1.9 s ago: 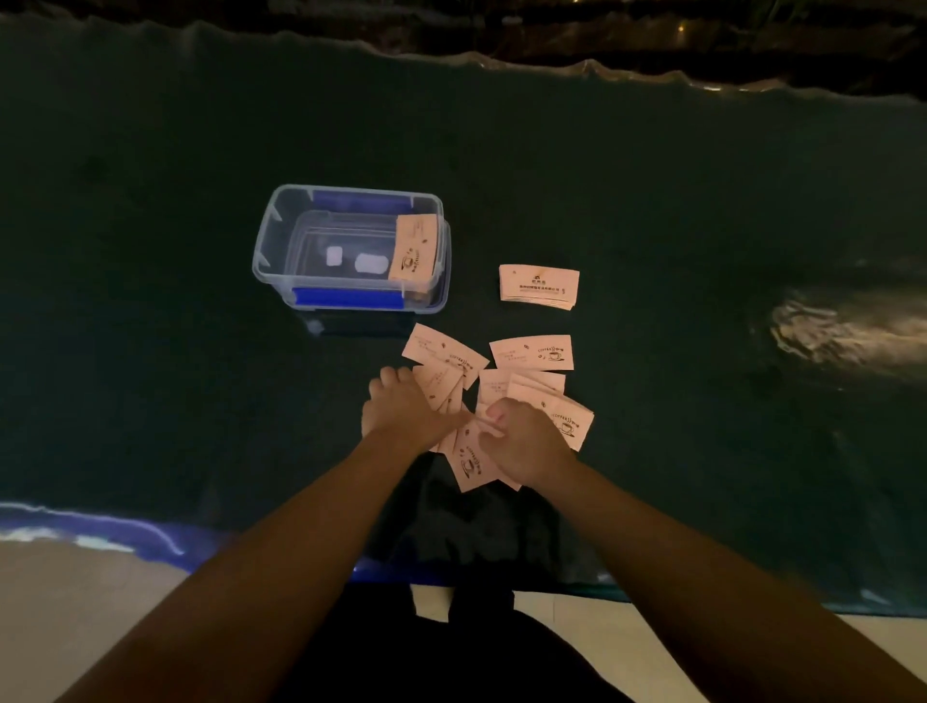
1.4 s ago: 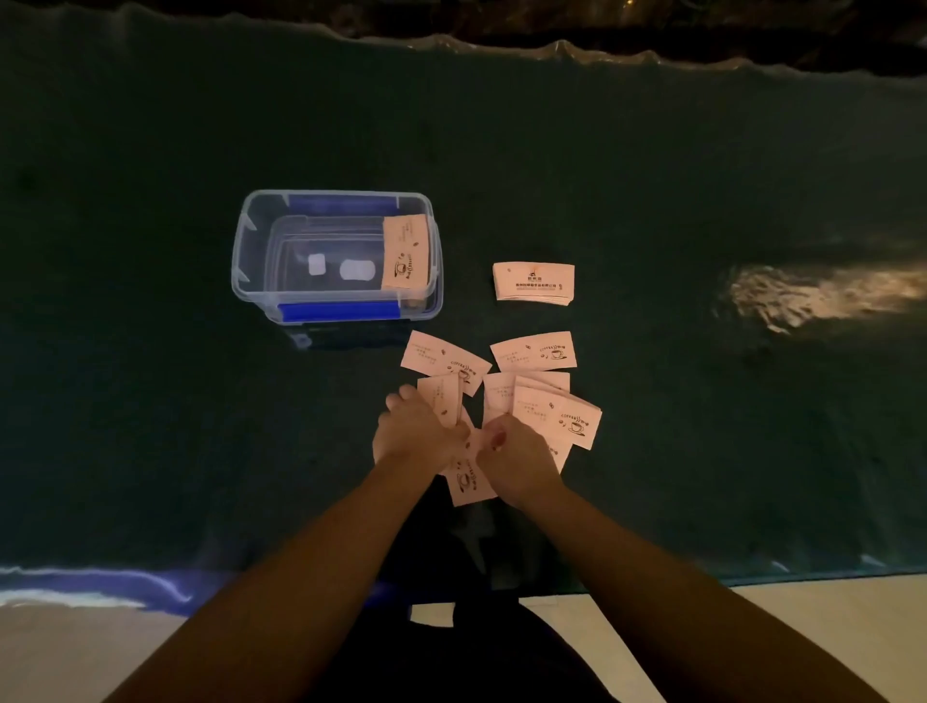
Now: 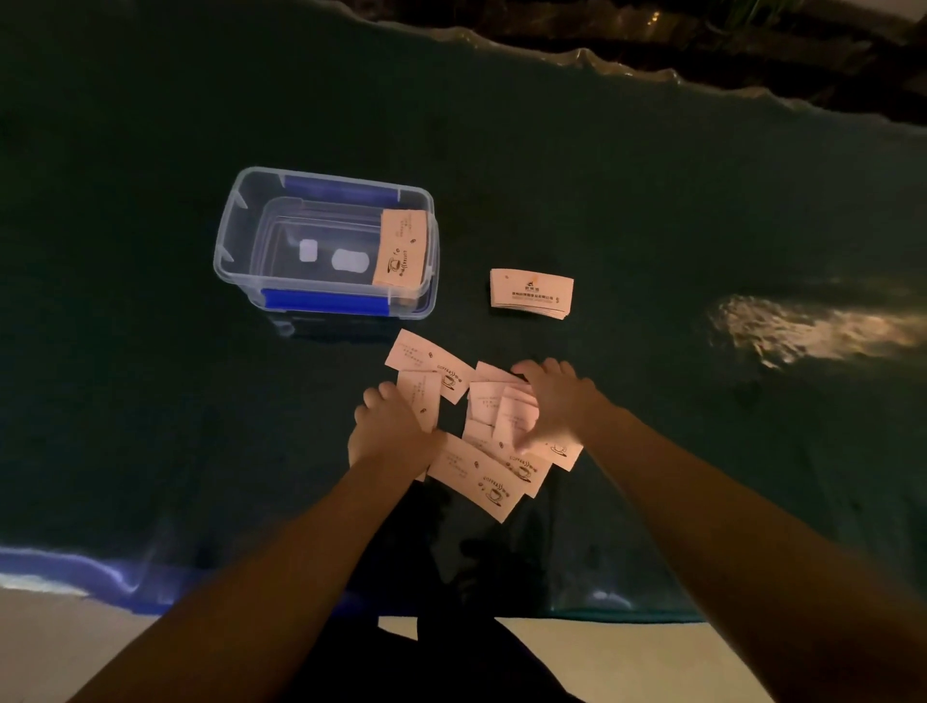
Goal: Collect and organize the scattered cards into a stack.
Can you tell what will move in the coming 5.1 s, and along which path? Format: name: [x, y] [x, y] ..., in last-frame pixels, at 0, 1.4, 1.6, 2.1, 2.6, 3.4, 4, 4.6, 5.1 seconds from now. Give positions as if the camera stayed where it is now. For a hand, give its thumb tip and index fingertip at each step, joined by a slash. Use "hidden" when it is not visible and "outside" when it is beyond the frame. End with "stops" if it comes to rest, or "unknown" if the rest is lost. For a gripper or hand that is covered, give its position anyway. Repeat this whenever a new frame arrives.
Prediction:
bunch of pink printed cards: [490, 432] [496, 461] [493, 459] [487, 461] [494, 438] [435, 389] [421, 390] [425, 394] [418, 419]
left hand: [443, 436]/[388, 391] [468, 464]/[462, 464] [471, 470]/[464, 461] [471, 469]/[466, 460] [514, 497]/[478, 442] [452, 439]/[416, 398] [438, 427]/[386, 389] [455, 421]/[391, 387] [412, 395]/[408, 411]
right hand: [516, 451]/[516, 368] [489, 466]/[508, 457] [483, 460]/[507, 444] [487, 456]/[499, 449] [504, 453]/[489, 449] [474, 367]/[457, 359] [441, 395]/[463, 350] [502, 389]/[500, 399] [427, 428]/[436, 436]

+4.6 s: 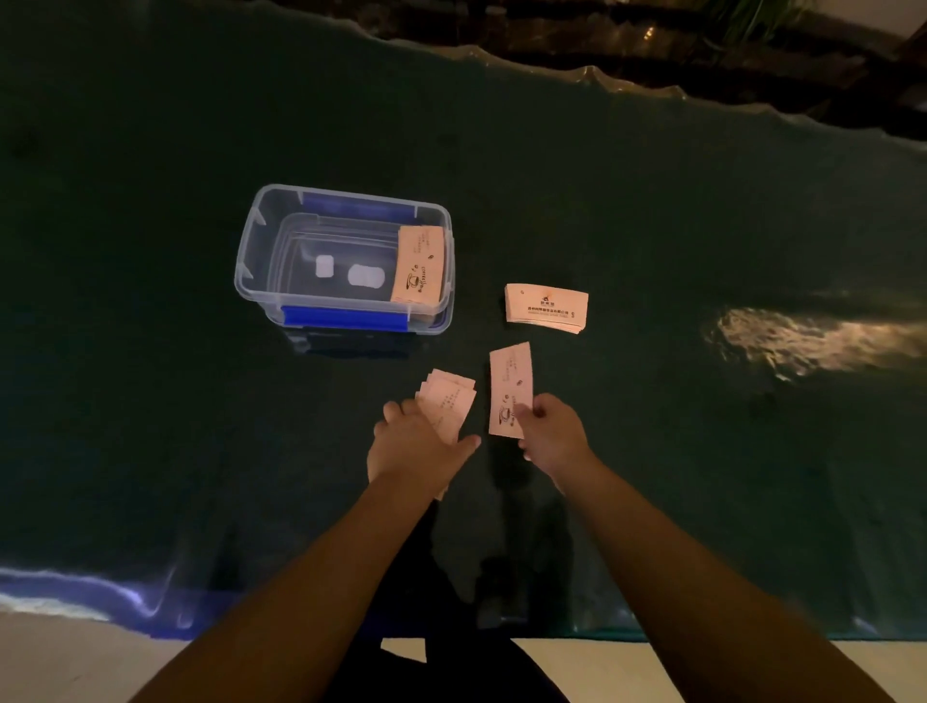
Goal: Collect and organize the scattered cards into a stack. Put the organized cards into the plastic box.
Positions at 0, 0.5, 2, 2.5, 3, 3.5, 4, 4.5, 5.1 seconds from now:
bunch of pink printed cards: [443, 410] [437, 436] [475, 422] [531, 376] [556, 307] [555, 299] [561, 298] [557, 300] [550, 300]
left hand: [474, 437]/[408, 403] [432, 412]/[426, 427] [446, 443]/[458, 400] [510, 375]/[508, 335] [537, 300]/[515, 286] [541, 289]/[515, 278] [548, 336]/[540, 260] [523, 326]/[537, 270] [519, 330]/[526, 269]
right hand: [521, 405]/[518, 415] [448, 445]/[456, 453] [493, 460]/[514, 408] [551, 397]/[562, 369] [580, 316]/[592, 301] [579, 288]/[587, 293] [568, 294]/[596, 264] [581, 328]/[576, 279] [581, 335]/[578, 282]

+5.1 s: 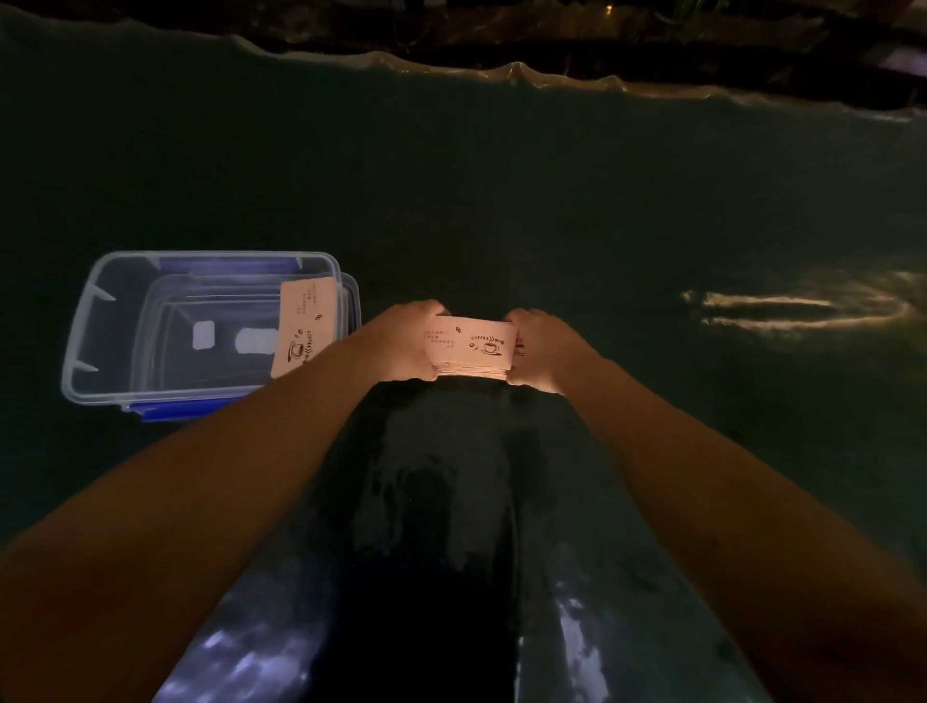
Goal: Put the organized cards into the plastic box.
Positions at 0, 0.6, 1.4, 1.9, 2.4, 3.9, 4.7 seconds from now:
left hand: [437, 387]/[444, 312] [414, 273]/[416, 316] [453, 389]/[449, 301] [432, 379]/[446, 312] [433, 376]/[446, 315] [453, 329]/[440, 337] [438, 319]/[439, 324]
right hand: [510, 384]/[505, 321] [498, 338]/[512, 344] [492, 385]/[516, 306] [504, 383]/[502, 331] [511, 378]/[503, 328] [501, 331]/[500, 341] [482, 339]/[466, 345]

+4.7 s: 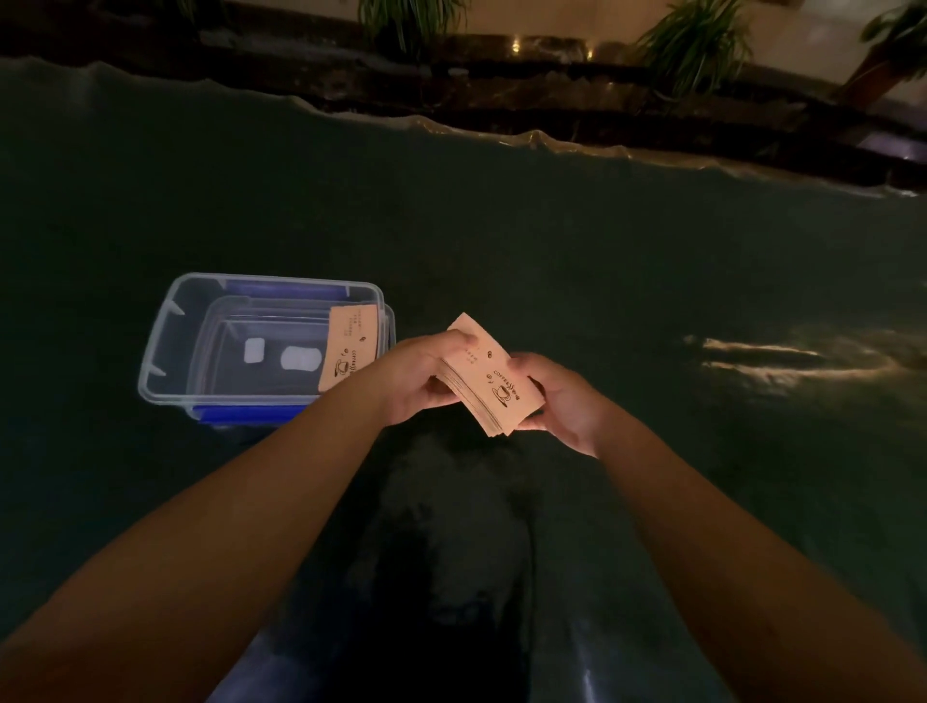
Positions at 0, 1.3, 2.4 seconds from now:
bunch of pink printed cards: [487, 375] [279, 335] [313, 341]
left hand: [473, 345]/[471, 351] [281, 320]/[282, 317] [302, 352]/[311, 327]
right hand: [511, 365]/[494, 371] [321, 293]/[323, 309] [310, 383]/[327, 316]

